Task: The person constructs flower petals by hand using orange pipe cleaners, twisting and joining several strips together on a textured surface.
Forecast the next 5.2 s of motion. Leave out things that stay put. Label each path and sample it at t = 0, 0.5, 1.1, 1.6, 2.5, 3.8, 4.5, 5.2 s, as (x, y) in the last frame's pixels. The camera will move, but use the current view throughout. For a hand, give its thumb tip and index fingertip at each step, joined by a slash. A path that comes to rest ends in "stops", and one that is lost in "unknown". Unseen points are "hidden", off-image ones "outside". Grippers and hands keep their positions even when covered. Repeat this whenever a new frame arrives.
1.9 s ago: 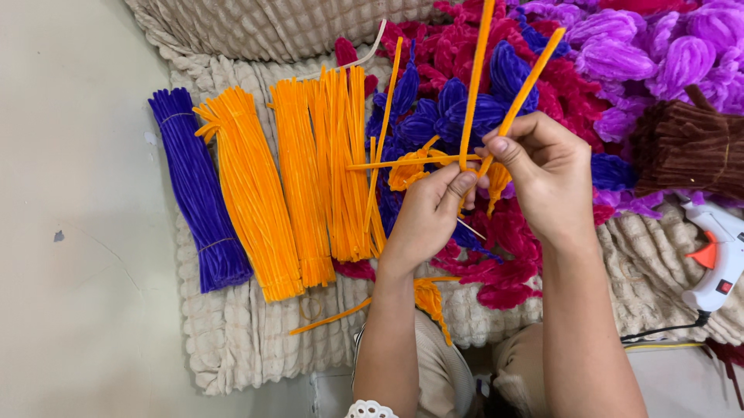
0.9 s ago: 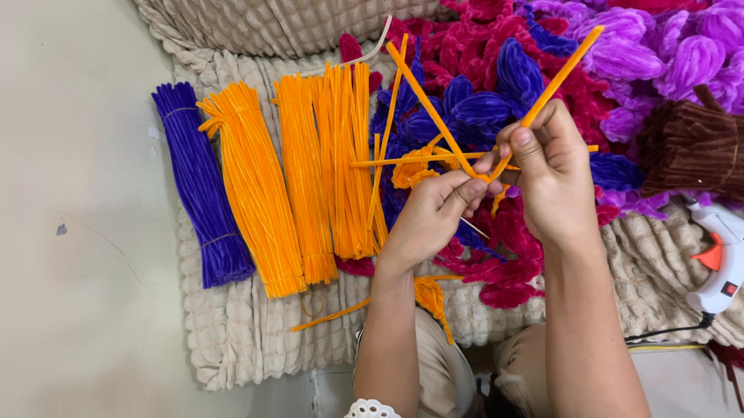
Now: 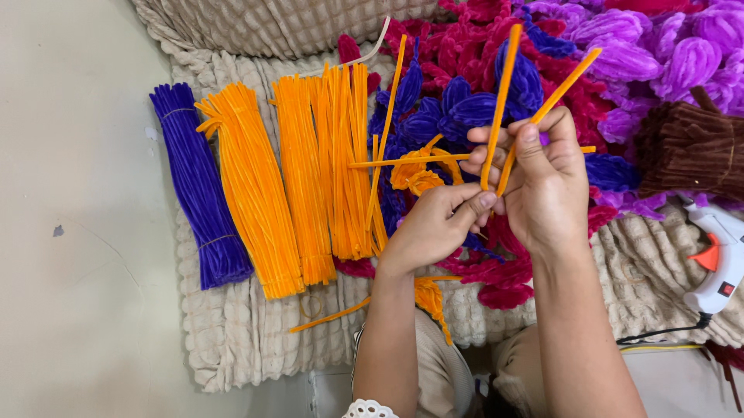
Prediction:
orange pipe cleaner petal with long ends: (489, 192) (454, 160) (456, 168) (467, 175) (493, 201) (510, 184) (462, 181) (438, 177)
left hand: (495, 195)/(483, 226) (455, 159)/(472, 166) (461, 164)/(477, 160) (469, 176)/(484, 166) (489, 214)/(477, 232) (512, 207)/(515, 194) (466, 167)/(468, 168) (452, 180)/(462, 185)
right hand: (525, 126)/(522, 133) (526, 138)/(534, 146) (506, 140)/(524, 155) (524, 132)/(537, 149) (521, 136)/(527, 137) (521, 144)/(509, 149) (455, 205)/(439, 179) (451, 193)/(449, 224)

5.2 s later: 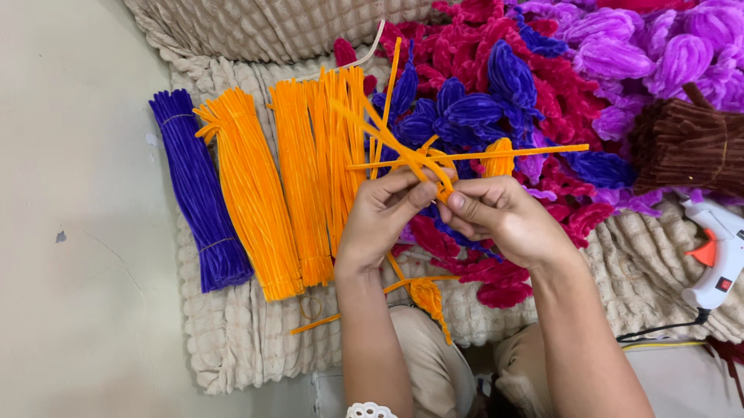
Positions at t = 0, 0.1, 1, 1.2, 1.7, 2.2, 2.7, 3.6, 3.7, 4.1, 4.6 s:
orange pipe cleaner petal with long ends: (432, 176) (431, 180) (447, 167) (450, 169) (449, 166) (413, 179) (402, 229) (403, 228) (403, 228) (398, 221) (424, 251)
thin wooden stick: (476, 229) (476, 229) (476, 229) (476, 229) (476, 229) (450, 214) (430, 202) (462, 145) (461, 154) (451, 185) (431, 147)
left hand: (445, 179)/(455, 183) (444, 189)/(452, 185) (448, 153)/(447, 157) (438, 164)/(453, 150) (448, 170)/(442, 180) (400, 169)/(399, 169) (394, 218)/(389, 210) (400, 214)/(401, 213) (400, 214)/(401, 213) (392, 202)/(392, 202) (434, 245)/(437, 241)
right hand: (446, 192)/(445, 223) (447, 195)/(445, 226) (459, 164)/(449, 173) (457, 164)/(447, 189) (449, 186)/(445, 202) (450, 207)/(449, 205) (466, 212)/(457, 212) (477, 181)/(473, 152) (487, 172)/(480, 165) (483, 198)/(477, 201) (447, 164)/(435, 166)

